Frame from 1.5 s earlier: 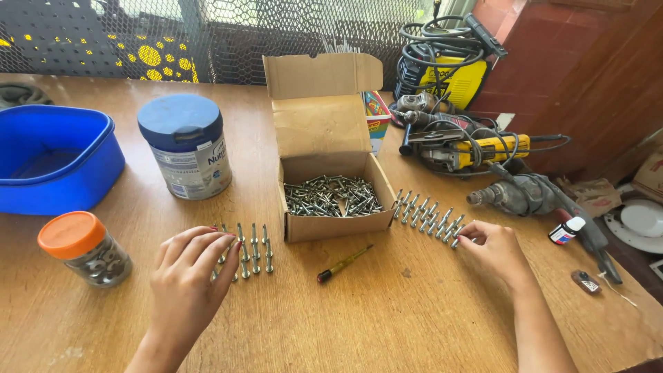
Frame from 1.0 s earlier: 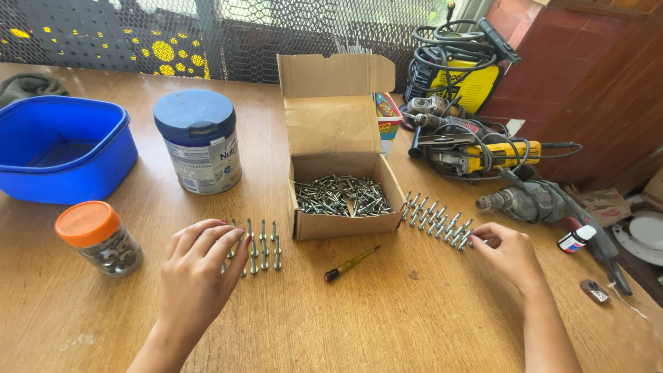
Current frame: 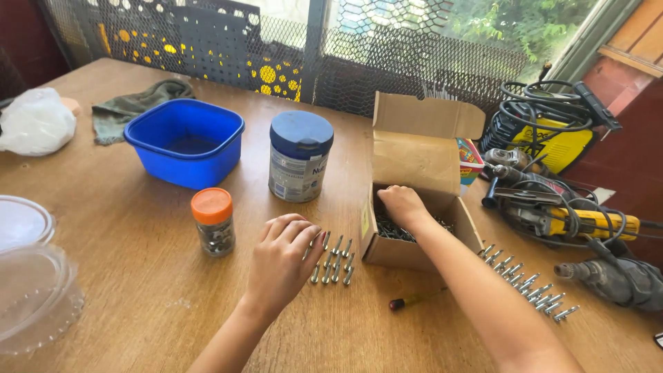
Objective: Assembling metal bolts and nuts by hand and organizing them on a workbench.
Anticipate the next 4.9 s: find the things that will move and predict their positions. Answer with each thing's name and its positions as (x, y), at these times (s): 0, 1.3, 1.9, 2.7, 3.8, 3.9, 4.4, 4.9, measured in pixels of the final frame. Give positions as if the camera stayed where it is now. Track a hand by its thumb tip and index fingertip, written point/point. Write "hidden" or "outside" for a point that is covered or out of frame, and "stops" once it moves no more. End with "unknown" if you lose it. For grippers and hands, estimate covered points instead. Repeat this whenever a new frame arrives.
silver metal bolt: hidden hidden (420, 226) (590, 330) (575, 321) stops
left hand: (323, 234)/(320, 231) (323, 237)/(319, 232) (324, 241)/(318, 239) (321, 241)/(318, 235) (324, 248)/(321, 241) stops
right hand: (395, 202)/(391, 205) (392, 208)/(385, 211) (434, 226)/(431, 221) (602, 334)/(602, 326) (560, 290)/(559, 286) (527, 266)/(524, 258) (418, 216)/(416, 217) (416, 224)/(410, 217)

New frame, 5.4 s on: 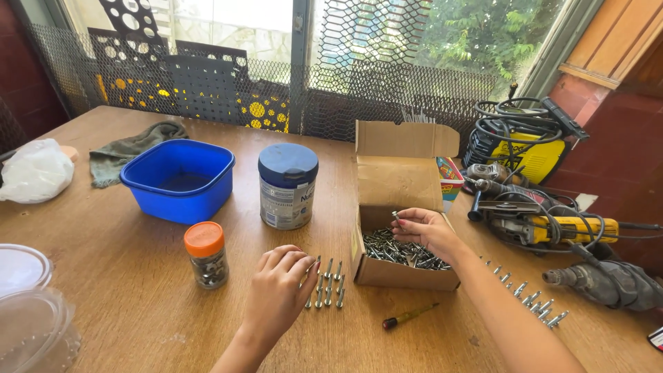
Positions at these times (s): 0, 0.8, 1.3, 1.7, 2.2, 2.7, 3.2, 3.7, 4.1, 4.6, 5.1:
silver metal bolt: (396, 217) (562, 301) (557, 326) (556, 328) (552, 319) stops
silver metal bolt: hidden hidden hidden hidden hidden hidden (409, 234) (474, 263) (477, 286) (467, 287) (470, 288)
left hand: (318, 266)/(314, 261) (324, 269)/(321, 266) (325, 272)/(322, 271) (329, 273)/(326, 271) stops
right hand: (401, 224)/(397, 218) (553, 308)/(555, 299) (549, 333)/(549, 325) (550, 335)/(552, 330) (515, 274)/(514, 263) (416, 236)/(412, 238) (405, 225)/(406, 224) (480, 267)/(483, 269) (480, 285)/(472, 279) (484, 295)/(469, 265) (489, 270)/(485, 251)

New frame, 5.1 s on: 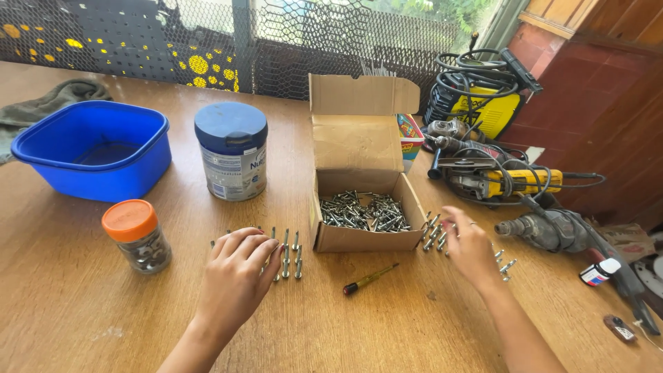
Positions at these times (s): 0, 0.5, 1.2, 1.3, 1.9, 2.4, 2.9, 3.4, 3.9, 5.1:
silver metal bolt: hidden hidden (394, 201) (409, 208) (439, 254) stops
silver metal bolt: hidden hidden hidden hidden hidden hidden hidden hidden (402, 195) (457, 257)
left hand: (281, 250)/(276, 245) (272, 244)/(267, 238) (278, 249)/(273, 246) (279, 248)/(274, 246) (336, 235)/(338, 223) (364, 215)/(360, 212) (367, 202)/(373, 204) (359, 206)/(369, 205) (403, 189)/(397, 190) (358, 204)/(366, 210)
right hand: (447, 227)/(443, 209) (390, 207)/(392, 203) (403, 207)/(398, 201) (418, 215)/(413, 208) (441, 254)/(441, 246) (442, 256)/(439, 247) (455, 248)/(457, 236) (457, 250)/(457, 238) (455, 249)/(454, 237) (455, 259)/(453, 251)

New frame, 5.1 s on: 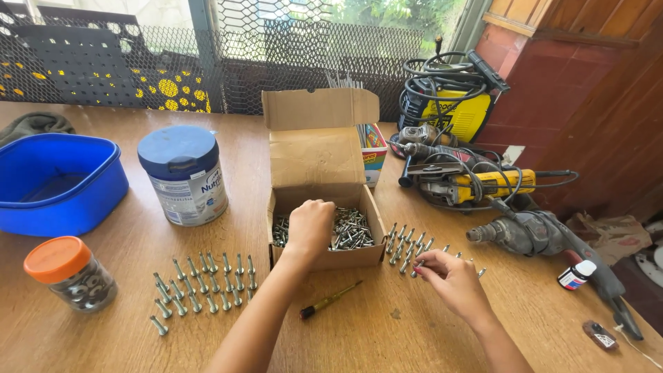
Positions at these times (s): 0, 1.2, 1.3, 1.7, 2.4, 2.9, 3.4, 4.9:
silver metal bolt: (417, 268) (418, 261) (418, 259) (373, 266) (206, 311) (200, 313) hidden (174, 323)
silver metal bolt: hidden (336, 222) (335, 222) (237, 232) (142, 264) (141, 257) (184, 285) (415, 271)
left hand: (316, 219)/(324, 224) (334, 223)/(338, 216) (334, 225)/(338, 212) (235, 228)/(226, 205) (147, 264)/(135, 254) (145, 265)/(137, 254) (179, 282)/(166, 251) (309, 236)/(317, 235)
right hand: (415, 271)/(414, 262) (416, 268)/(420, 250) (414, 268)/(419, 250) (371, 275)/(371, 265) (176, 324)/(176, 309) (171, 322)/(174, 303) (188, 298)/(183, 268) (417, 273)/(415, 264)

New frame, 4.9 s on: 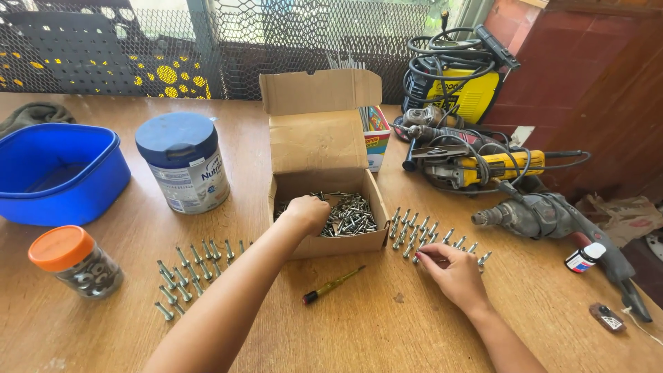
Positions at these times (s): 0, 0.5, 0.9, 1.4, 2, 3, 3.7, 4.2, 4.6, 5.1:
silver metal bolt: hidden hidden hidden hidden (388, 246) (434, 260) (427, 265) stops
left hand: (310, 223)/(318, 222) (305, 226)/(312, 225) (298, 187)/(306, 188) (303, 184)/(308, 188) (388, 239)/(391, 243) (321, 206)/(329, 207) (311, 206)/(318, 209) (306, 206)/(316, 208) (317, 196)/(322, 197) (373, 205)/(375, 192)
right hand: (420, 259)/(417, 250) (425, 254)/(424, 248) (433, 252)/(432, 245) (432, 255)/(429, 248) (425, 263)/(423, 251) (432, 264)/(429, 258) (430, 264)/(426, 255) (431, 263)/(432, 249) (434, 256)/(433, 247) (417, 266)/(416, 250)

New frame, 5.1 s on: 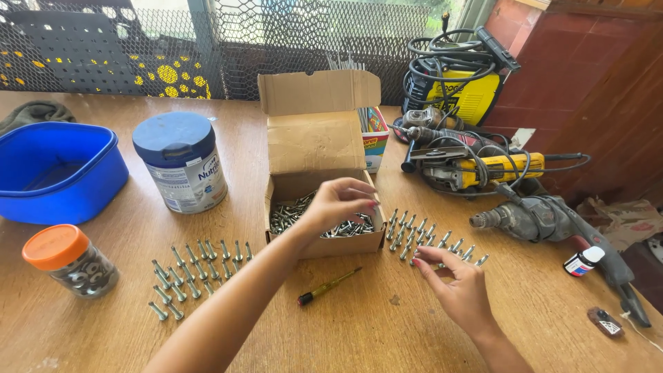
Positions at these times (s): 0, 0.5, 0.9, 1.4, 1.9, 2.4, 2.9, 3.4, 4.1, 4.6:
silver metal bolt: (374, 203) (434, 250) (444, 250) (438, 269) stops
silver metal bolt: hidden hidden hidden hidden hidden hidden (364, 190) (440, 259) (446, 270) (443, 276)
left hand: (374, 205)/(375, 193) (427, 243)/(428, 234) (387, 207)/(390, 203) (309, 200)/(316, 201) (302, 195)/(310, 200) (303, 194)/(312, 194) (361, 195)/(363, 190) (434, 265)/(426, 261) (340, 202)/(342, 202) (318, 223)/(320, 217)
right hand: (416, 267)/(416, 250) (435, 260)/(433, 246) (451, 256)/(450, 251) (442, 271)/(439, 265) (439, 263)/(442, 255) (443, 263)/(446, 251) (440, 258)/(434, 249) (447, 263)/(442, 251) (448, 273)/(445, 269) (447, 275)/(445, 274)

